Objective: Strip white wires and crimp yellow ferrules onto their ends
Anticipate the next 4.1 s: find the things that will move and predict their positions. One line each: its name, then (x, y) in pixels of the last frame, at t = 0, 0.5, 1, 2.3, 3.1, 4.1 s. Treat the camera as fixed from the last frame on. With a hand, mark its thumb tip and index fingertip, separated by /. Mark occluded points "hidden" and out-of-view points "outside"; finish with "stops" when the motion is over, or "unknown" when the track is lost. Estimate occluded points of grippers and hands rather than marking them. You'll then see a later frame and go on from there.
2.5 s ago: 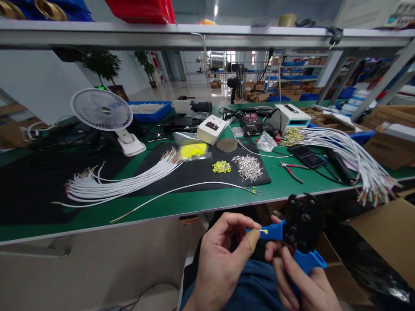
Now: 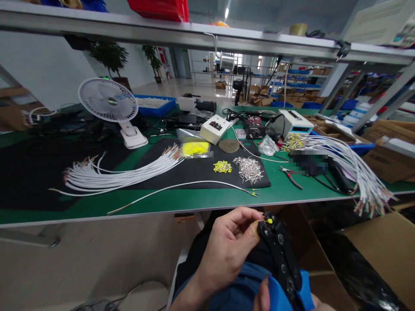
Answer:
blue-handled crimping tool: hidden hidden (275, 264) (323, 226) (318, 226) (318, 232)
yellow ferrule: (269, 221) (270, 222) (256, 231) (325, 192) (321, 187) (324, 191)
white cable with yellow-sleeved ends: (183, 183) (183, 183) (183, 183) (215, 240) (214, 276) (208, 280)
left hand: (266, 223)/(265, 223) (267, 225)/(267, 223) (251, 218)/(250, 215) (270, 232)/(269, 234) (280, 249)/(279, 258) (273, 256)/(272, 268)

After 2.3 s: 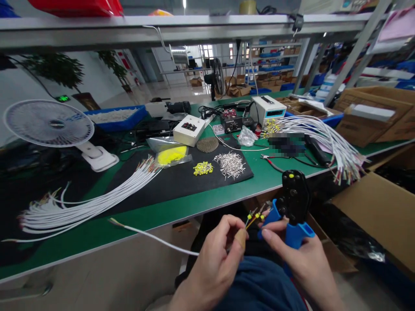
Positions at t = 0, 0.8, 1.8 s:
blue-handled crimping tool: (293, 212) (285, 215) (283, 223)
white cable with yellow-sleeved ends: (191, 253) (183, 299) (170, 309)
left hand: (243, 231)/(244, 233) (248, 251)/(252, 257) (241, 260)/(245, 271)
right hand: (265, 229)/(265, 231) (254, 245)/(253, 239) (248, 255)/(252, 254)

